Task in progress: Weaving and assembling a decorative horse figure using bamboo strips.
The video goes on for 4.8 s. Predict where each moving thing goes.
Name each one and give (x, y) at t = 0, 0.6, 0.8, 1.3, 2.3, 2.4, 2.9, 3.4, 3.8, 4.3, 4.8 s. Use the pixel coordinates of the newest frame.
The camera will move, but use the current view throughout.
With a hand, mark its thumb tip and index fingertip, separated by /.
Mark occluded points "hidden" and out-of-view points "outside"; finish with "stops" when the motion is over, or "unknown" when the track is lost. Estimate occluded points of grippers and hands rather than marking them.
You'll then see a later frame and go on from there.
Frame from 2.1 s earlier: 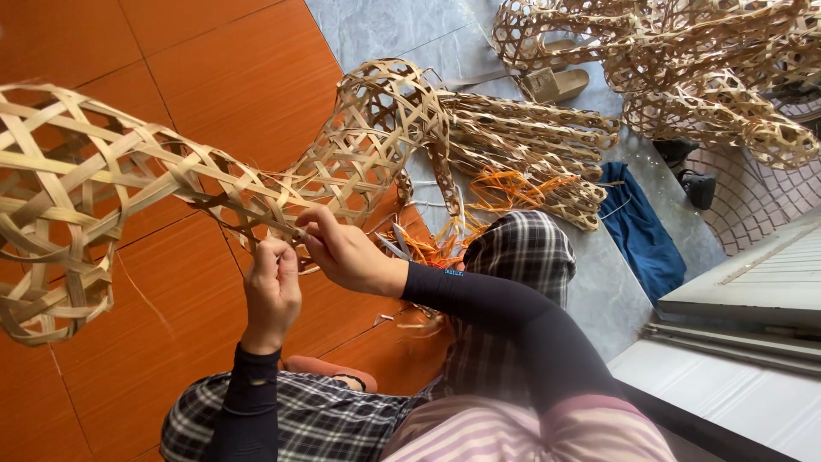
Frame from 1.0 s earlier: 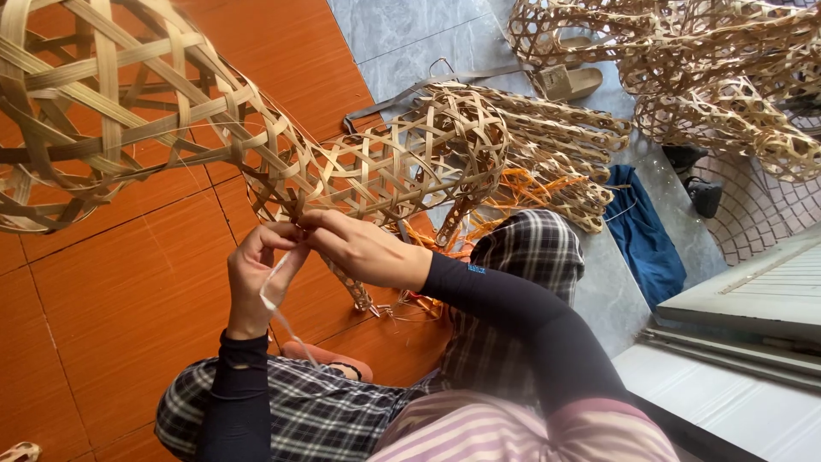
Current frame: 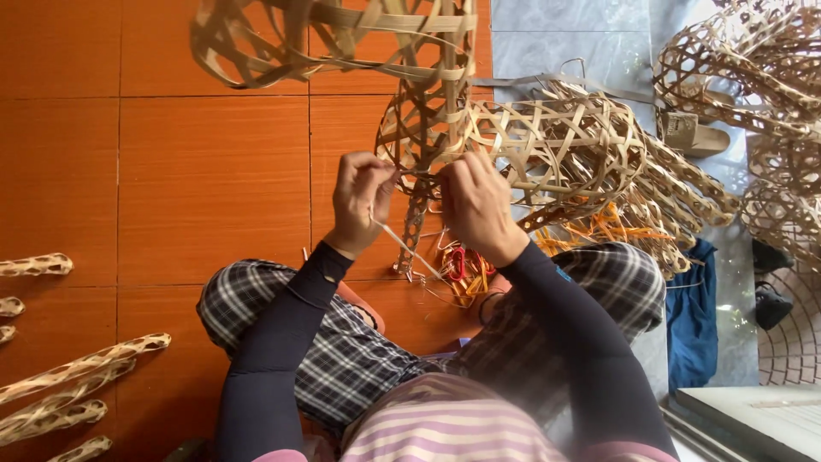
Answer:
woven bamboo horse figure: (452, 122) (438, 121) (452, 134) (442, 139) (447, 138) (448, 137) (448, 136) (457, 135) stops
thin white tying strip: (391, 235) (385, 233) (388, 231) (382, 240) (416, 192) (420, 188) (423, 183) (420, 184) (427, 174) stops
left hand: (395, 169)/(389, 176) (420, 194)/(420, 187) (415, 199)/(417, 190) (404, 193)/(401, 189) (416, 190)/(418, 185) (419, 186)/(416, 179) (418, 195)/(408, 178) (416, 188)/(410, 181) (420, 184)/(418, 172) (422, 187)/(417, 183) (414, 183)/(406, 189)
right hand: (445, 179)/(455, 179) (447, 178)/(449, 178) (443, 200)/(441, 194) (447, 214)/(442, 206) (435, 203)/(424, 188) (435, 199)/(422, 186) (425, 200)/(423, 187) (430, 195)/(423, 188) (433, 191)/(429, 180) (440, 187)/(440, 178) (452, 174)/(457, 163)

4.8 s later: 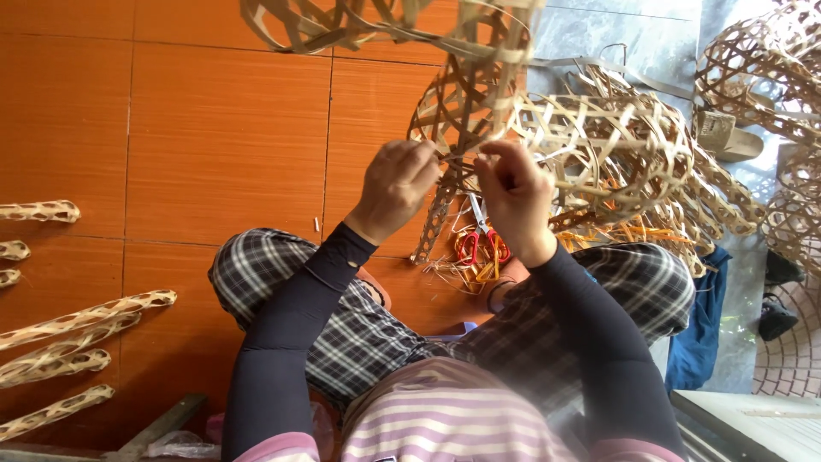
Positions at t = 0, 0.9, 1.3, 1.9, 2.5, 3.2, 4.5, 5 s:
woven bamboo horse figure: (494, 115) (474, 106) (474, 105) (466, 107) (458, 96) (434, 90) (481, 78) (477, 89)
red-handled scissors: (481, 235) (481, 235) (481, 235) (481, 235) (482, 212) (473, 225) (435, 222) (417, 189)
thin white tying strip: (459, 157) (440, 157) (440, 150) (436, 162) (399, 215) (399, 206) (377, 220) (372, 212)
left hand: (439, 166)/(430, 171) (439, 144)/(434, 142) (433, 145)/(435, 137) (423, 149)/(415, 156) (425, 152)/(423, 154) (410, 144)/(407, 146) (416, 146)/(415, 151) (401, 132)/(407, 133)
right hand: (482, 161)/(489, 150) (451, 168)/(450, 155) (454, 162)/(455, 143) (441, 182)/(442, 181) (456, 202)/(455, 208) (475, 239)/(488, 238) (462, 241)/(438, 226) (438, 199)/(428, 195)

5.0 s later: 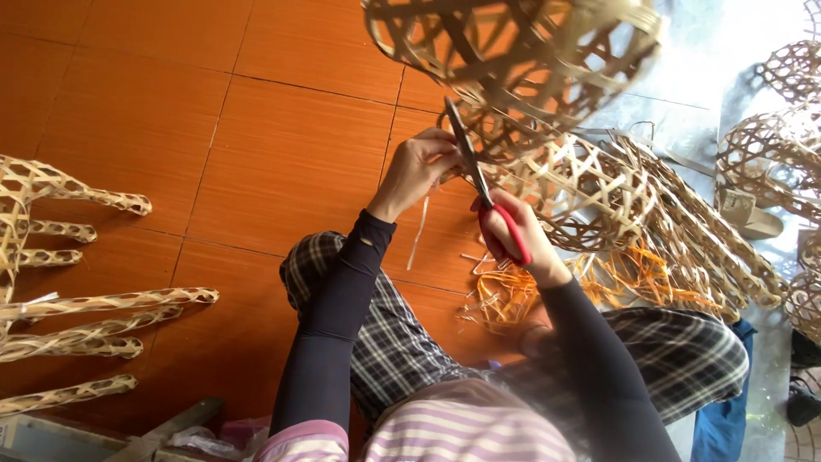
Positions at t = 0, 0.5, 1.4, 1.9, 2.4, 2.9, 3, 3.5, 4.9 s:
woven bamboo horse figure: (529, 128) (526, 117) (533, 130) (532, 125) (531, 124) (498, 97) (495, 100) (491, 105) (489, 90)
red-handled scissors: (485, 195) (680, 181) (693, 87) (705, 92) (684, 88) (505, 241) (486, 273) (467, 293) (467, 293)
thin white tying strip: (421, 225) (432, 223) (447, 233) (451, 234) (449, 229) (431, 211) (427, 216) (450, 162) (454, 185)
left hand: (456, 157)/(461, 159) (465, 157)/(464, 162) (485, 161)/(475, 170) (483, 156)/(476, 164) (484, 156)/(474, 164) (444, 132)/(448, 136) (445, 139)/(445, 143) (456, 160)/(451, 158) (445, 145)/(453, 119)
right hand: (488, 215)/(477, 213) (614, 192)/(689, 151) (681, 151)/(733, 91) (638, 147)/(724, 61) (711, 112)/(738, 81) (507, 260)/(508, 262) (482, 281)/(488, 284) (450, 201)/(442, 182) (476, 171)/(471, 171)

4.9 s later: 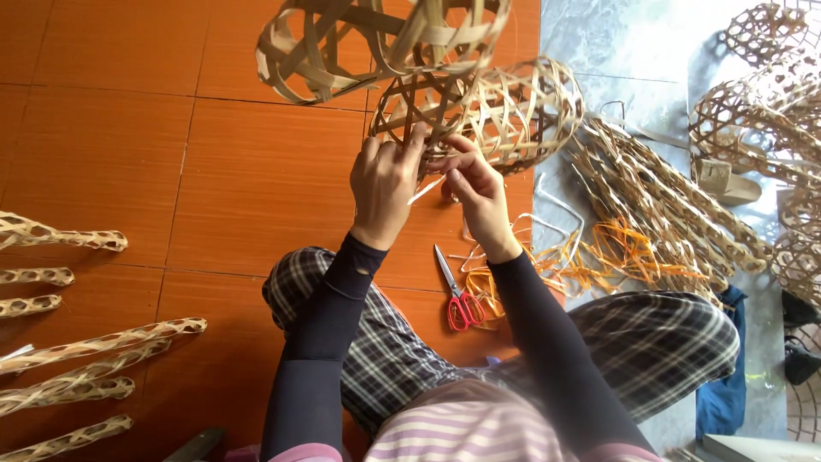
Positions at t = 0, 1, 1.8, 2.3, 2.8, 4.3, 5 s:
woven bamboo horse figure: (452, 90) (422, 101) stops
thin white tying strip: (428, 187) (417, 191) (416, 208) (437, 155) (432, 168) (427, 159) (427, 148)
left hand: (415, 149)/(420, 122) (411, 155)/(427, 151) (417, 158)/(430, 151) (416, 156)/(427, 152) (417, 155)/(428, 150) (419, 155)/(422, 146) (422, 155)/(430, 144)
right hand: (449, 172)/(444, 172) (438, 172)/(434, 169) (427, 188)/(426, 189) (456, 167)/(462, 167) (439, 187)/(450, 188) (426, 186)/(433, 185) (434, 153)/(432, 148)

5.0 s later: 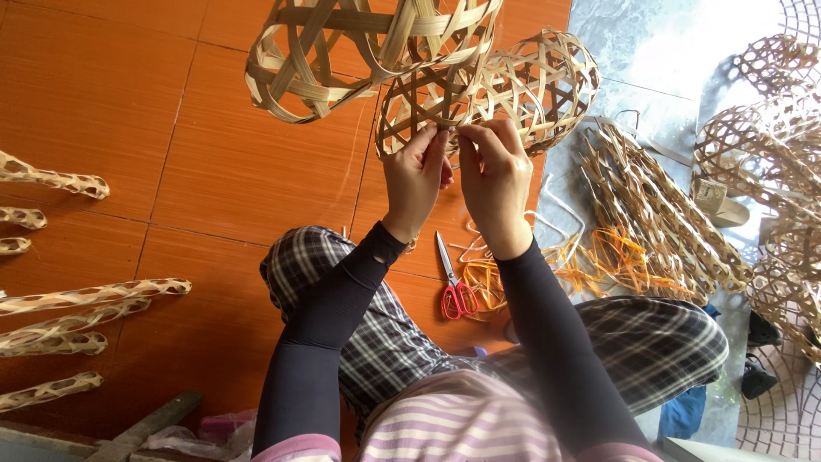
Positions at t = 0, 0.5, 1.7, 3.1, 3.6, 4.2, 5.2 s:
woven bamboo horse figure: (459, 83) (461, 76) (455, 75) (448, 83) (455, 89) (451, 95) (458, 108)
thin white tying strip: (455, 130) (463, 133) (487, 144) (406, 183) (412, 198) (440, 153) (424, 169)
left hand: (448, 137)/(456, 126) (450, 141)/(459, 132) (428, 143)/(432, 124) (451, 157)/(444, 150) (446, 168)/(434, 166) (435, 163)/(431, 153) (418, 181)/(416, 174)
right hand: (463, 136)/(463, 130) (461, 132)/(469, 130) (461, 124)/(449, 122) (456, 175)/(458, 118) (453, 165)/(452, 162) (445, 162)/(447, 152) (461, 171)/(463, 170)

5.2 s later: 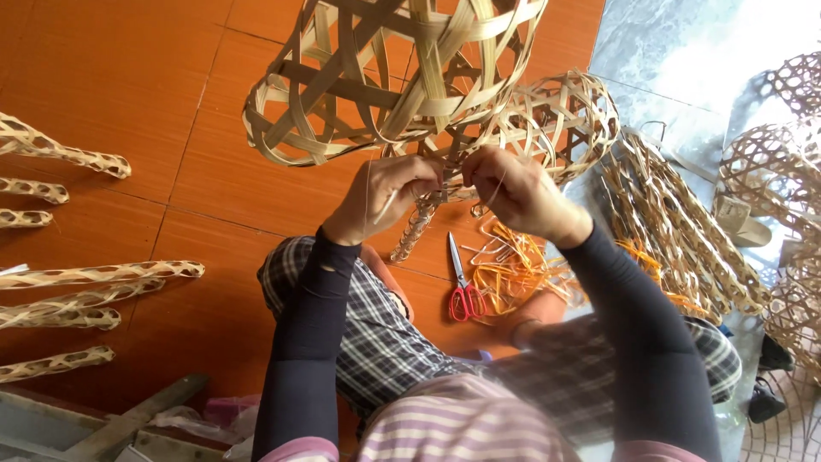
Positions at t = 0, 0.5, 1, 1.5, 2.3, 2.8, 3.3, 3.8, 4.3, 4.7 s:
woven bamboo horse figure: (481, 113) (464, 110) (461, 111) (464, 109) (468, 106) (465, 106) (433, 99) (421, 93) (435, 104) (434, 94)
red-handled scissors: (462, 282) (462, 282) (462, 282) (462, 282) (462, 282) (462, 282) (454, 280) (461, 275) (496, 230) (477, 175)
thin white tying strip: (443, 173) (450, 171) (446, 165) (440, 156) (439, 159) (452, 147) (399, 143) (391, 143) (403, 143) (406, 141)
left hand: (435, 184)/(434, 178) (444, 179)/(443, 167) (437, 174)/(440, 166) (433, 160)/(420, 134) (433, 166)/(429, 155) (428, 161)/(423, 167) (403, 152)/(390, 154) (394, 149)/(384, 154) (404, 149)/(394, 153) (407, 148)/(397, 147)
right hand: (480, 177)/(482, 177) (447, 197)/(447, 187) (452, 176)/(447, 164) (448, 170)/(442, 156) (452, 164)/(444, 152) (461, 151)/(464, 158) (437, 270)/(444, 271) (452, 297)/(458, 292) (478, 246)/(492, 227) (451, 195)/(468, 182)

